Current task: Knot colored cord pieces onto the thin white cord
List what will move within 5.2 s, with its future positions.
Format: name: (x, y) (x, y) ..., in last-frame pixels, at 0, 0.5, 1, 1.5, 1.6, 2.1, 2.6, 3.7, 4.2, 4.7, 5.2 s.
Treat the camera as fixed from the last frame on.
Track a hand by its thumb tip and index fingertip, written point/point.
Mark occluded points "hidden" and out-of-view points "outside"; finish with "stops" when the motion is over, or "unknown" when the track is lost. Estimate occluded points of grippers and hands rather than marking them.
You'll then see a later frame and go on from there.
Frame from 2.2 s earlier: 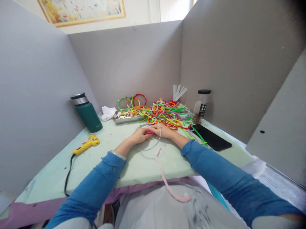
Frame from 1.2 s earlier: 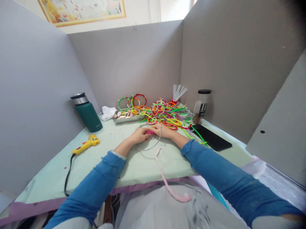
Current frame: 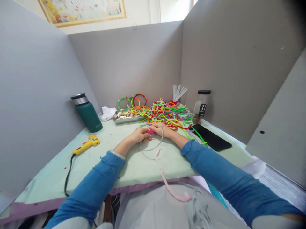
hot pink cord piece: (151, 132) (150, 130) (150, 130) (150, 130) (150, 130) (150, 130) (149, 129) (149, 127) (150, 128) (150, 128) (147, 126)
left hand: (153, 134)/(152, 138) (152, 131)/(149, 132) (150, 130)/(149, 133) (150, 131)/(149, 134) (151, 131)/(149, 134) (150, 131)/(150, 133) (148, 130)/(148, 132) (148, 125)/(147, 128) stops
right hand: (150, 127)/(154, 133) (151, 127)/(154, 133) (150, 127)/(153, 134) (150, 128)/(154, 134) (150, 128)/(154, 134) (150, 128)/(154, 134) (149, 129)/(152, 133) (149, 129)/(149, 129) stops

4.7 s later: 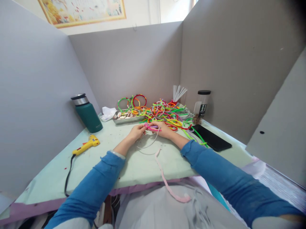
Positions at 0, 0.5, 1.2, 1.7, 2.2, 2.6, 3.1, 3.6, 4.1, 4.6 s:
hot pink cord piece: (150, 128) (147, 126) (151, 125) (151, 127) (150, 127) (148, 127) (148, 127) (151, 127) (152, 129) (153, 134)

